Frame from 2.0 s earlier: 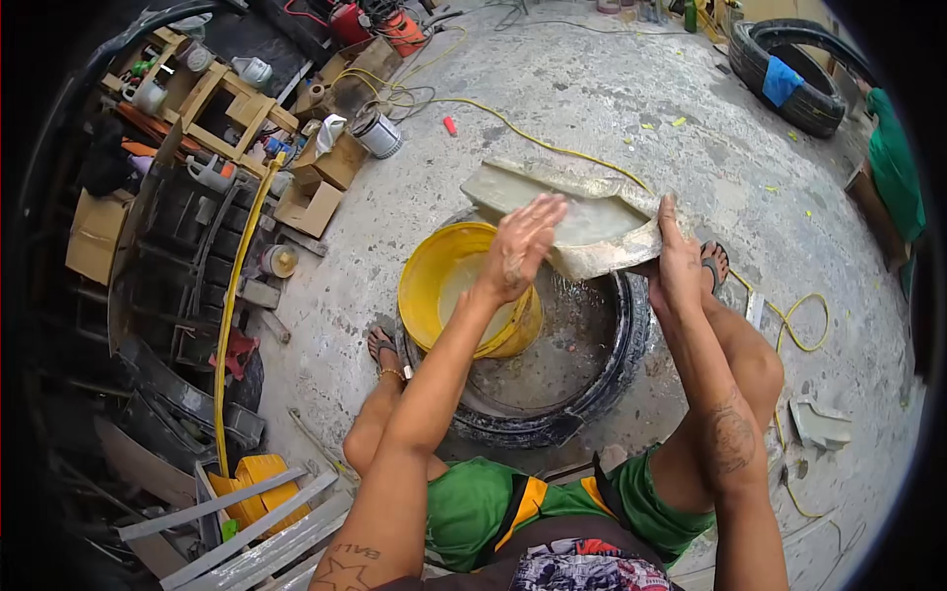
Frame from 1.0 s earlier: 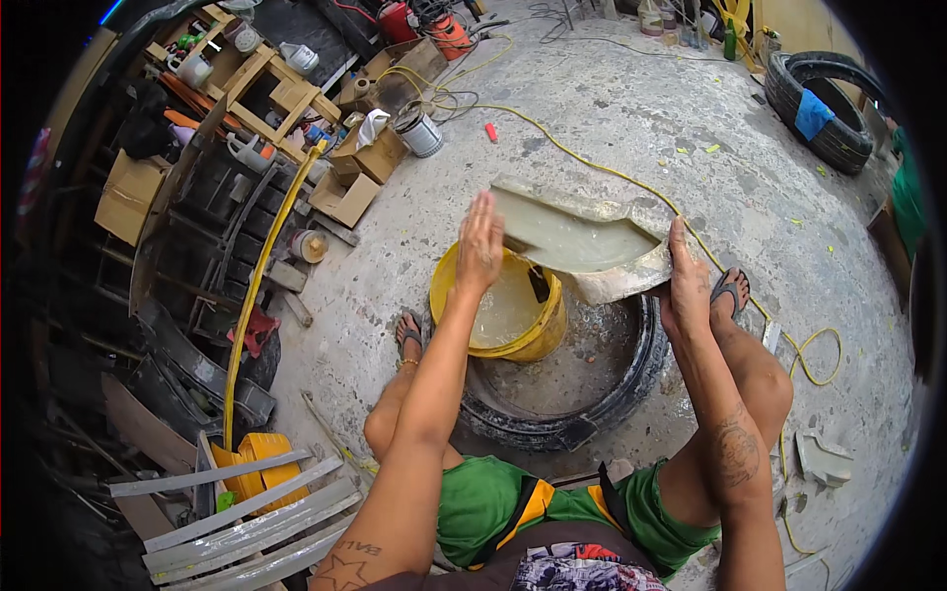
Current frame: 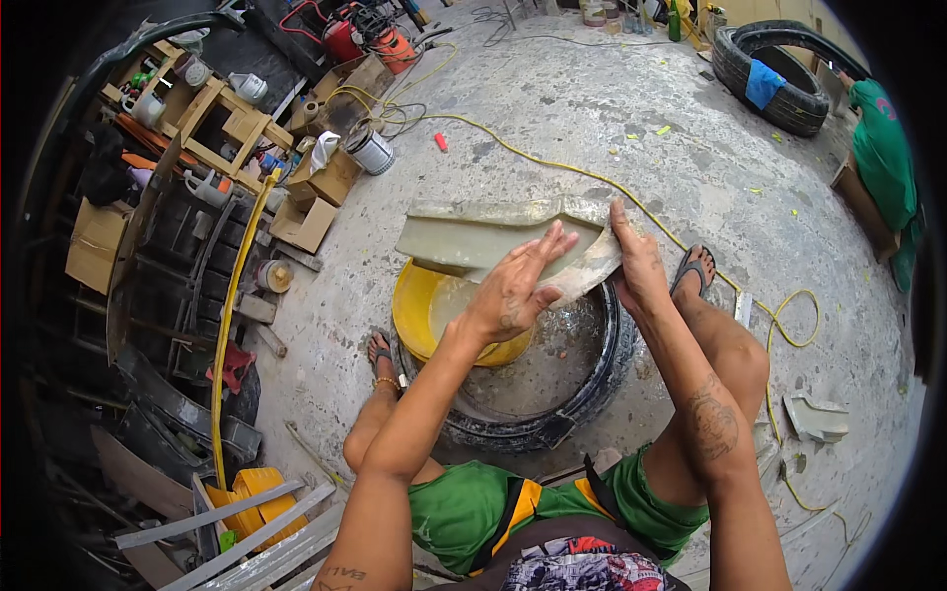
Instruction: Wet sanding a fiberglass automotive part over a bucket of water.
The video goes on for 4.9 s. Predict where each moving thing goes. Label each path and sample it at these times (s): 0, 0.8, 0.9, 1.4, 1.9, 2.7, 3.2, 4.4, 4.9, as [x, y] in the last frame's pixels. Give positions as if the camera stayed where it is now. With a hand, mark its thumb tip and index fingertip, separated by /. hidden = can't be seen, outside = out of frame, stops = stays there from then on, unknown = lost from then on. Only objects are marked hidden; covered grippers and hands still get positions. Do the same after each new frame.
short curved fiberglass part: [506, 244] [523, 242] [545, 234] [548, 220] [555, 234] [556, 234] [544, 246] [572, 224] [563, 207]
left hand: [575, 295]/[576, 224] [579, 296]/[582, 239] [524, 296]/[538, 263] [441, 303]/[434, 303] [514, 182]/[524, 188] [547, 243]/[539, 220] [575, 225]/[560, 185] [474, 295]/[469, 302] [472, 204]/[495, 214]
right hand: [615, 203]/[598, 225] [633, 201]/[613, 218] [650, 200]/[633, 219] [639, 192]/[630, 214] [637, 197]/[612, 215] [635, 209]/[606, 232] [626, 206]/[601, 235] [681, 196]/[664, 230] [649, 192]/[640, 236]

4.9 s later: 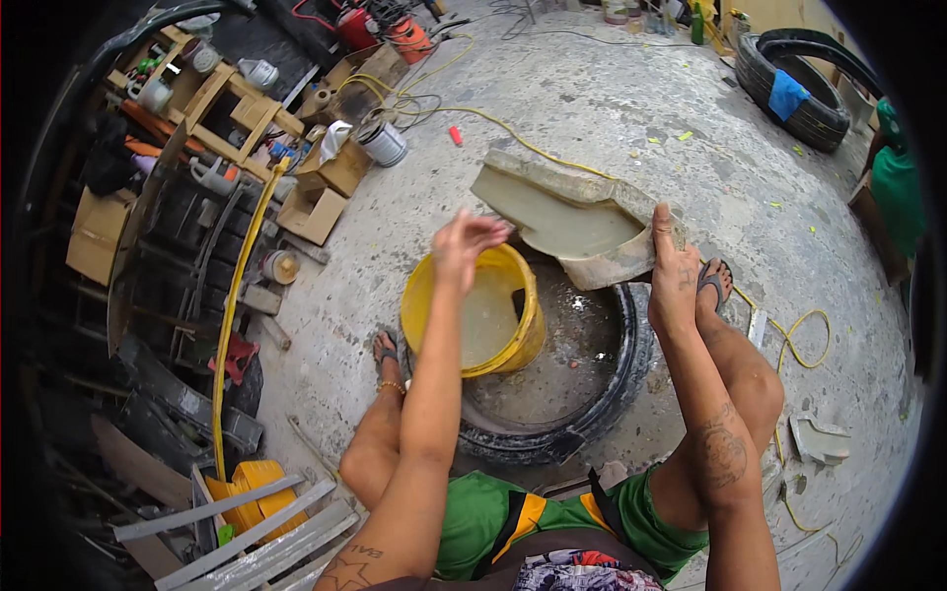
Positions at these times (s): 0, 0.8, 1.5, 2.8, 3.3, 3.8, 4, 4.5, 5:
short curved fiberglass part: [567, 220] [555, 226] [547, 231] [554, 228] [541, 235] [598, 247] [779, 190] [784, 409] [729, 404]
left hand: [465, 211]/[490, 222] [468, 300]/[468, 314] [511, 230]/[524, 213] [473, 194]/[475, 207] [422, 240]/[391, 221] [399, 353]/[397, 342] [408, 346]/[404, 334] [405, 337]/[401, 330] [408, 333]/[404, 333]
right hand: [663, 207]/[649, 253] [675, 218]/[636, 225] [658, 221]/[620, 231] [657, 218]/[622, 227] [660, 206]/[622, 222] [688, 220]/[683, 237] [855, 284]/[844, 261] [778, 468]/[771, 451] [743, 453]/[732, 441]

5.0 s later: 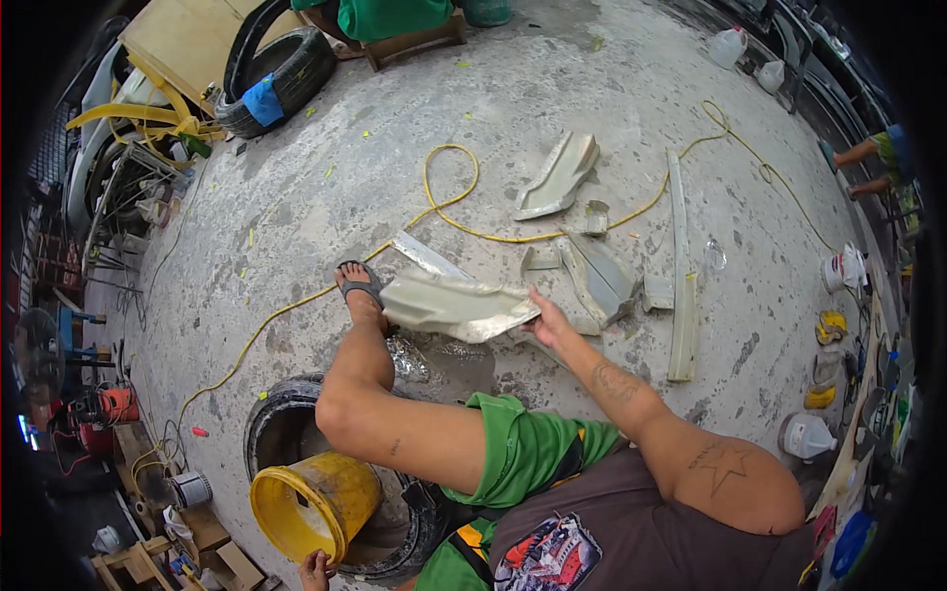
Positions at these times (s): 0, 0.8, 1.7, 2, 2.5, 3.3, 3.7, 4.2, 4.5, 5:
short curved fiberglass part: [459, 306] [449, 210] stops
left hand: [317, 552]/[320, 551] [320, 550]/[322, 551] [312, 570]/[304, 565] [286, 570]/[284, 567] outside [535, 567]/[543, 561] [555, 582]/[564, 565] [550, 590]/[544, 574] outside/[536, 577] [514, 575]/[530, 552]
right hand: [531, 287]/[516, 295] [502, 310]/[495, 319] [524, 400]/[502, 368] [340, 408]/[329, 412] [341, 516]/[342, 503] [319, 484]/[316, 471] [319, 455]/[317, 439] [331, 458]/[330, 440] [330, 449]/[330, 434] [329, 444]/[328, 428]

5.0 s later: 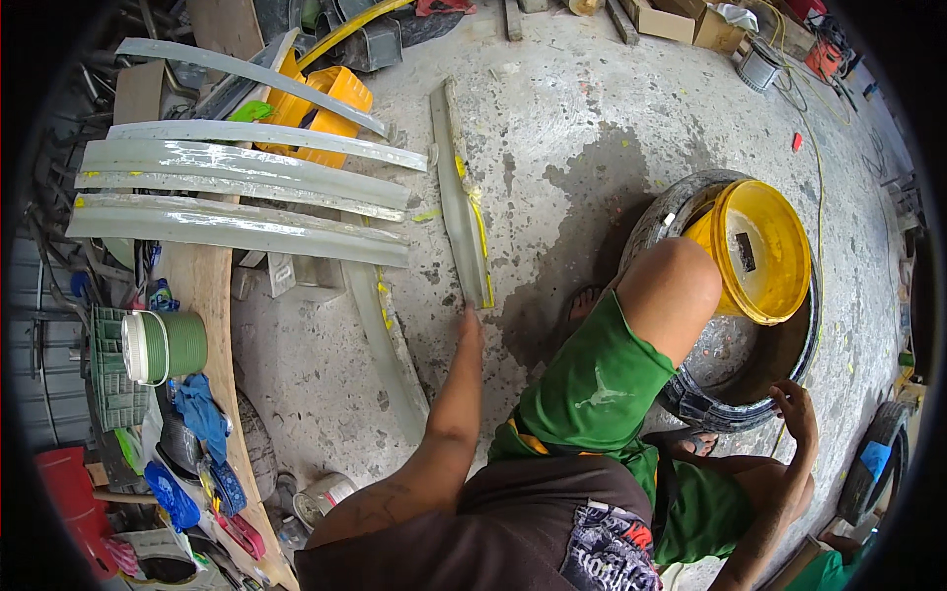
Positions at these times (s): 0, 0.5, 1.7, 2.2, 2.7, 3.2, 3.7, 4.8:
long fiberglass strip with yellow edge: [462, 199] [461, 189] [472, 172] [511, 223] [550, 199] outside hidden [806, 418]
left hand: [469, 291]/[468, 312] [490, 293]/[449, 280] [471, 235]/[506, 235] [454, 228]/[466, 228] [452, 229]/[467, 224] [466, 163]/[458, 119] [711, 362]/[747, 302] [662, 358]/[685, 298]
right hand: [773, 390]/[774, 390] [770, 390]/[772, 392] [766, 378]/[767, 376] [769, 369]/[769, 363] [772, 382]/[772, 377] [862, 362]/[854, 309] [868, 425]/[890, 363] [762, 368]/[760, 357]

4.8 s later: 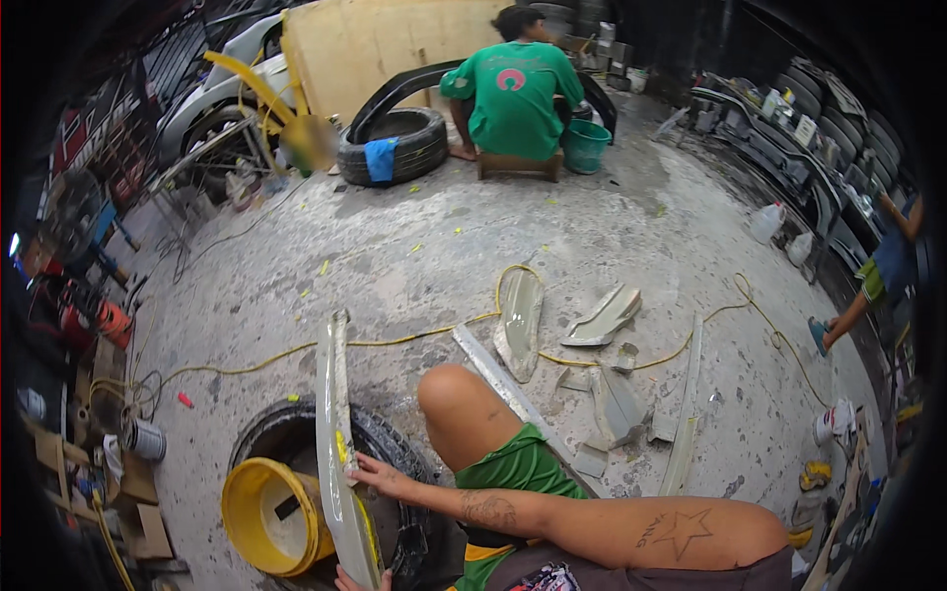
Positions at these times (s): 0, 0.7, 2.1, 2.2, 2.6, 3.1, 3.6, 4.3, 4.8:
long fiberglass strip with yellow edge: [339, 451] [350, 462] [356, 457] [359, 460] [372, 464] [377, 468] [338, 476] [352, 468] [352, 468]
black sandpaper sheet: hidden [416, 502] [372, 444] [371, 449] [379, 463] [385, 470] [336, 473] [343, 436] [328, 494]
left hand: [392, 573]/[340, 567] [392, 566]/[341, 561] [421, 554]/[381, 558] [426, 551]/[387, 556] [433, 559]/[395, 557] [429, 568]/[390, 564] [429, 556]/[391, 567] [367, 559]/[361, 561] [317, 517]/[327, 519]
right hand: [347, 472]/[346, 454] [408, 502]/[403, 482] [374, 448]/[385, 441] [372, 451]/[384, 445] [379, 466]/[391, 458] [385, 471]/[398, 464] [339, 474]/[350, 465] [348, 433]/[357, 427] [328, 497]/[341, 488]

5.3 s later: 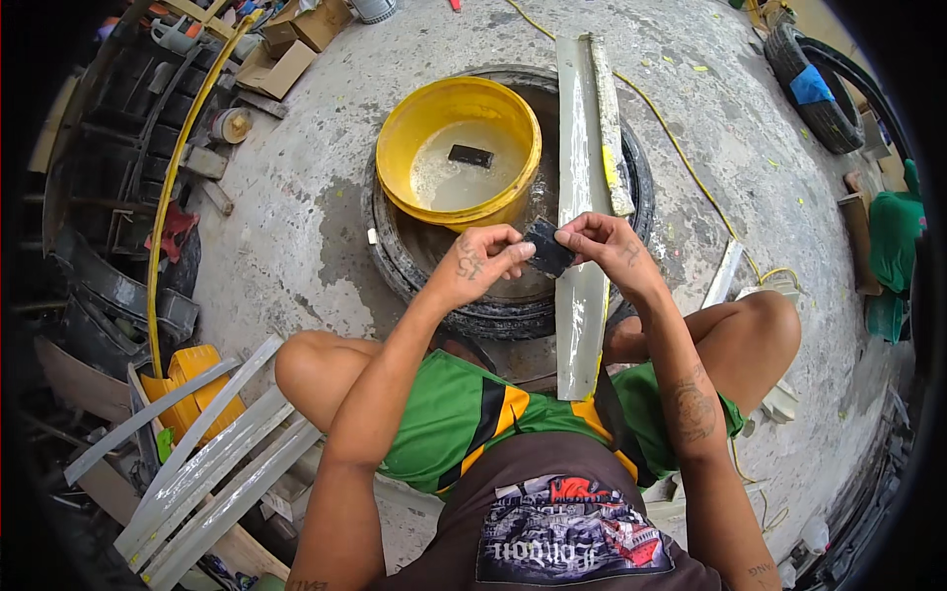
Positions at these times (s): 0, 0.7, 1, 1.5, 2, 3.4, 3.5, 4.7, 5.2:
black sandpaper sheet: [549, 248] [603, 183] [577, 180] [510, 219] [511, 224] [519, 219] [519, 219] [526, 208] [542, 225]
small black sanding block: [471, 155] [470, 142] [469, 136] [497, 197] [493, 233] [495, 248] [494, 248] [471, 184] [472, 191]
left hand: [532, 249]/[528, 256] [456, 196]/[464, 177] [483, 153]/[466, 128] [495, 183]/[520, 191] [507, 203]/[518, 201] [508, 201]/[523, 190] [508, 202]/[523, 191] [497, 190]/[496, 180] [498, 193]/[491, 195]
right hand: [561, 236]/[562, 240] [623, 176]/[619, 185] [592, 179]/[591, 185] [523, 220]/[529, 205] [534, 227]/[535, 222] [560, 209]/[546, 208] [560, 210]/[545, 209] [580, 192]/[575, 194] [556, 207]/[559, 207]

